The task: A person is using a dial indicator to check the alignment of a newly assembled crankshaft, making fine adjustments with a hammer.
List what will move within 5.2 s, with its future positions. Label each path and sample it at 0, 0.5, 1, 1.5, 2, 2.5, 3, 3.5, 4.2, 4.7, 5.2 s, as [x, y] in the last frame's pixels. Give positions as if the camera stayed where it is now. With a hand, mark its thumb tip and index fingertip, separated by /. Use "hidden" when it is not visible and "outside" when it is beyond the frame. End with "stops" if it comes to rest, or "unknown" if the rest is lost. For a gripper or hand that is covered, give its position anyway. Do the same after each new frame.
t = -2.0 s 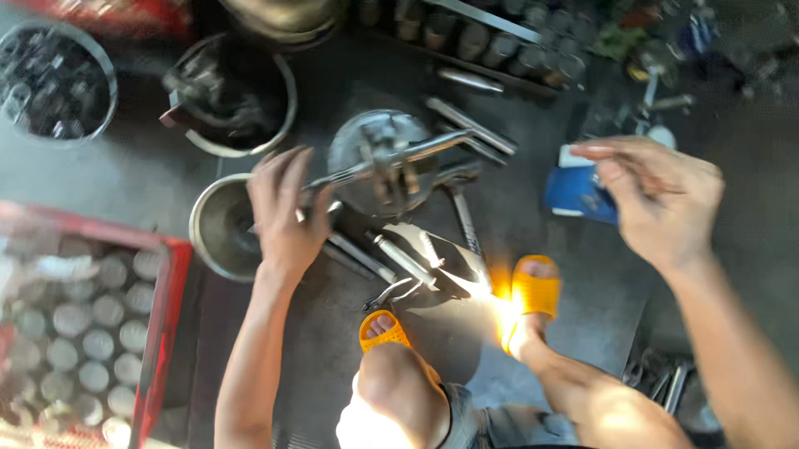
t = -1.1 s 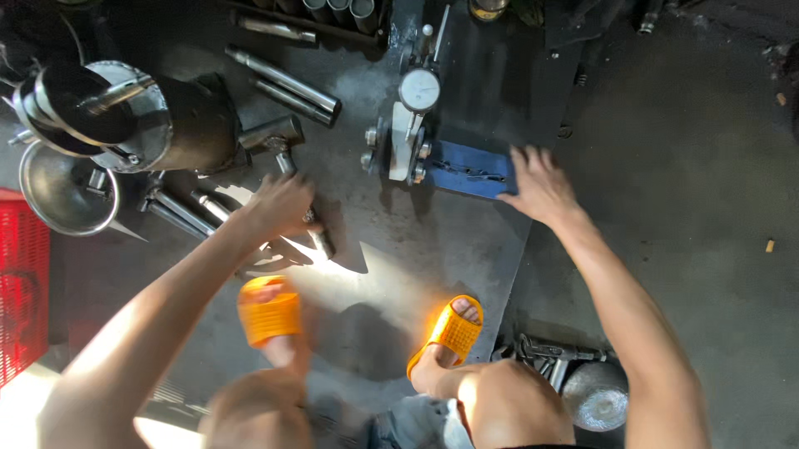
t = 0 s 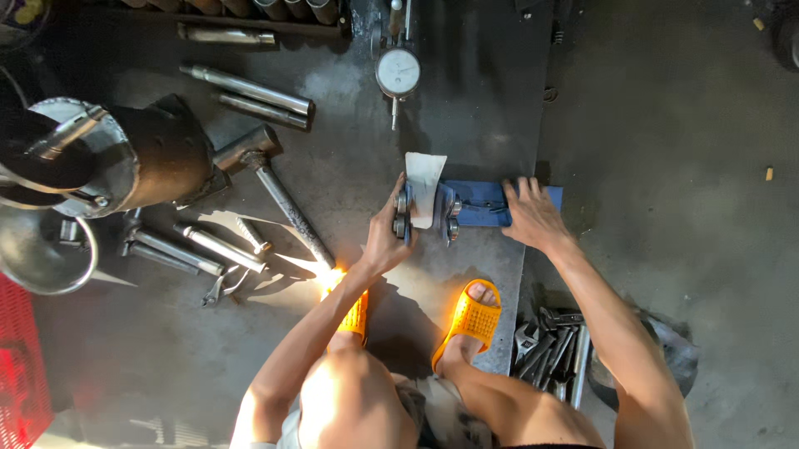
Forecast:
steel crankshaft with connecting rod: [31, 160] [31, 160] [31, 160] [31, 160] [31, 160] [31, 160] [78, 171] [414, 221] [430, 213] [427, 212] [424, 211]
thin white flared sheet: [423, 188] [421, 182] [409, 167] [342, 194] [351, 189] stops
left hand: [410, 235]/[404, 186] [374, 181]/[382, 170] [418, 151]/[408, 147] [318, 174]/[312, 169] [33, 243]/[37, 250] outside outside [416, 258]/[411, 234] [435, 236]/[442, 217] [422, 319]/[427, 301] [369, 226]/[366, 203]
right hand: [506, 234]/[508, 189] [452, 151]/[460, 152] [517, 234]/[515, 231] [484, 241]/[483, 238] [414, 302]/[414, 301] [399, 289]/[410, 300] [390, 320]/[396, 337] [510, 239]/[487, 246] [486, 214]/[479, 228] [480, 216]/[477, 237] [474, 215]/[475, 231]

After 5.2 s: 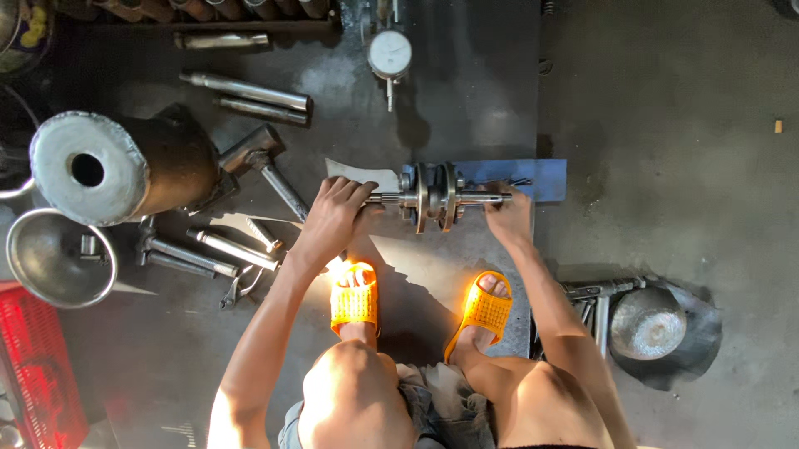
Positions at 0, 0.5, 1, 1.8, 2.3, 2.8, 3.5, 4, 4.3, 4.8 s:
left hand: [381, 213]/[376, 191] [386, 214]/[381, 200] [389, 212]/[385, 199] [384, 216]/[380, 204] [366, 200]/[372, 189] [378, 199]/[380, 192] [386, 206]/[385, 197] [386, 202]/[381, 205] [388, 204]/[384, 204] [394, 222]/[377, 193]
right hand: [484, 195]/[487, 211] [491, 196]/[494, 217] [463, 213]/[472, 194] [473, 184]/[484, 190] [510, 189]/[512, 209] [503, 204]/[495, 180] [457, 215]/[461, 166] [459, 212]/[462, 168] [459, 213]/[462, 168] [496, 182]/[496, 170]

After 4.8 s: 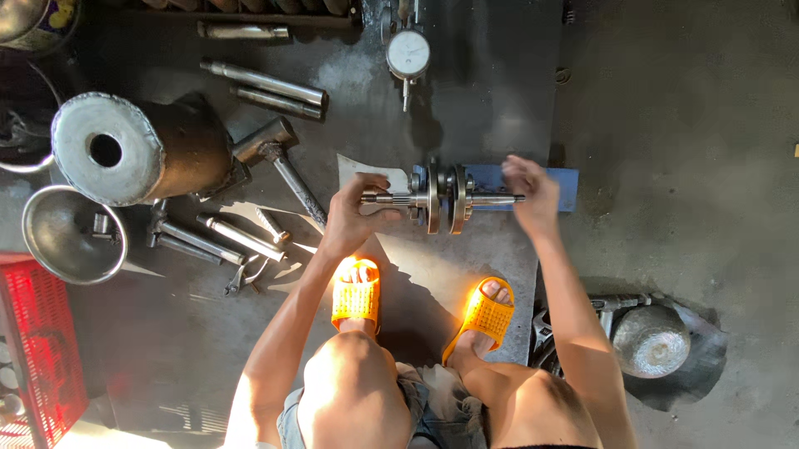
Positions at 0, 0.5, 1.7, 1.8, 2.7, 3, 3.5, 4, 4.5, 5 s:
steel crankshaft with connecting rod: [446, 198] [446, 198] [658, 440] outside [683, 383] [697, 394] outside [733, 397] [643, 347] [491, 244]
left hand: [401, 219]/[385, 190] [388, 203]/[388, 198] outside outside outside/[735, 349] outside/[769, 397] [744, 402]/[726, 370] [662, 382]/[666, 356] [593, 318]/[591, 292] [424, 252]/[420, 241]
right hand: [506, 186]/[507, 174] [490, 192]/[494, 216] [670, 370]/[667, 318] [722, 395]/[731, 386] [756, 437]/[760, 428] [687, 392]/[659, 352] [726, 448]/outside [701, 383]/[763, 412] [665, 392]/[680, 332] [523, 270]/[532, 251]

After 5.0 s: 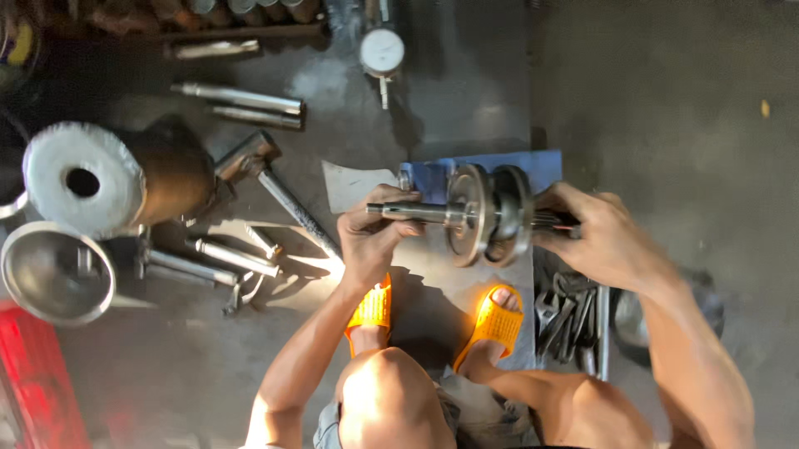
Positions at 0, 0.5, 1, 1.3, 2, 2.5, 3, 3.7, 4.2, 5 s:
steel crankshaft with connecting rod: [489, 216] [444, 191] [440, 186] [439, 191] [438, 191] [450, 202] [543, 229] outside outside [499, 214]
left hand: [425, 231]/[420, 221] [397, 217]/[392, 205] [397, 202]/[394, 194] [376, 190]/[376, 215] [393, 224]/[384, 204] [389, 200]/[398, 190] [566, 196]/[564, 200] [650, 238]/[660, 214] [610, 253]/[623, 235] [435, 231]/[428, 223]
right hand: [523, 238]/[530, 219] [477, 199]/[480, 186] [471, 194]/[478, 185] [486, 186]/[489, 203] [479, 194]/[483, 195] [491, 231]/[505, 225] [565, 261]/[555, 214] outside [779, 333]/outside [546, 239]/[548, 217]

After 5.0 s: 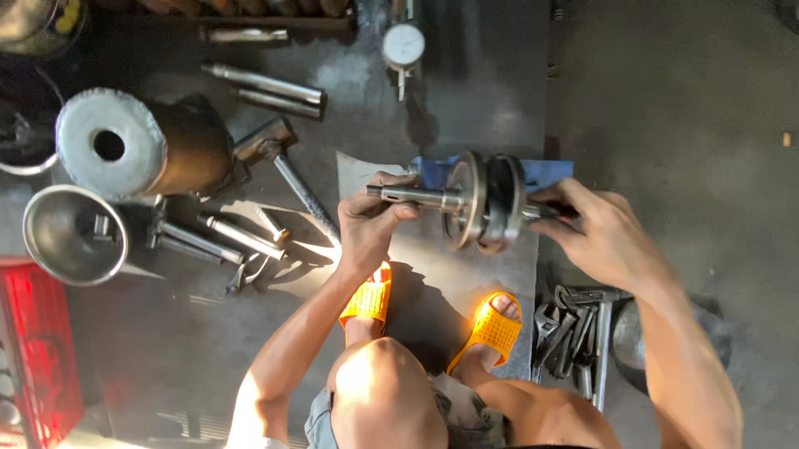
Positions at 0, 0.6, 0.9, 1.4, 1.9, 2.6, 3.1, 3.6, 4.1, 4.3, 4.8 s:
steel crankshaft with connecting rod: [487, 202] [441, 189] [441, 186] [442, 186] [441, 188] [467, 213] [596, 243] outside [728, 359] [765, 355] [552, 220]
left hand: [424, 213]/[418, 205] [397, 202]/[394, 201] [392, 194]/[392, 192] [392, 195]/[387, 195] [395, 215]/[388, 196] [396, 173]/[422, 178] [632, 194]/[624, 198] [601, 231]/[606, 212] [583, 237]/[588, 230] [600, 244]/[603, 234] [485, 212]/[481, 209]
right hand: [532, 231]/[535, 209] [477, 201]/[478, 190] [477, 195]/[482, 185] [482, 198]/[485, 190] [481, 194]/[486, 194] [521, 242]/[517, 247] [624, 273]/[631, 240] outside [701, 348]/[736, 360] [722, 354]/[798, 361] [601, 269]/[607, 233]

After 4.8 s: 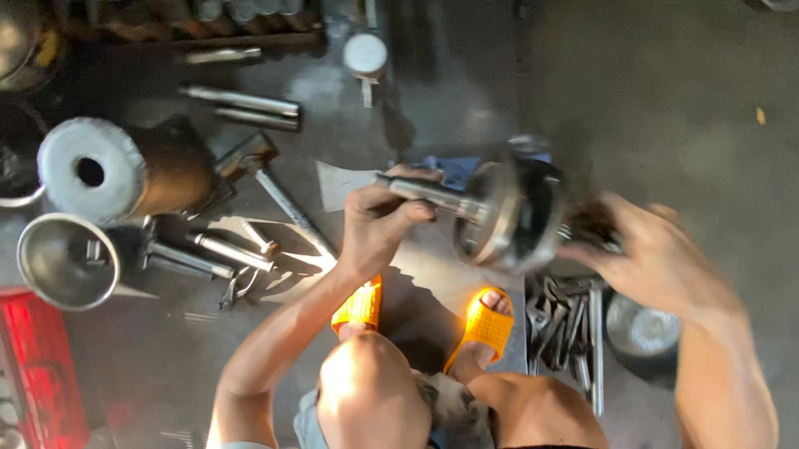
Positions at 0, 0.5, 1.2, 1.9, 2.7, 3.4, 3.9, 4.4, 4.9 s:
steel crankshaft with connecting rod: [509, 215] [415, 191] stops
left hand: [442, 211]/[440, 209] [375, 207]/[372, 206] [352, 189]/[355, 209] [363, 200]/[360, 189] [364, 204]/[360, 197] [363, 202]/[360, 194] [309, 196]/[344, 202] [358, 237]/[372, 245] [369, 235]/[377, 241]
right hand: [561, 258]/[565, 222] [456, 197]/[454, 187] [458, 184]/[464, 197] [468, 184]/[475, 165] [431, 198]/[432, 174] [459, 211]/[434, 170] [460, 186]/[460, 202] [456, 201]/[459, 187] [456, 192]/[458, 196]

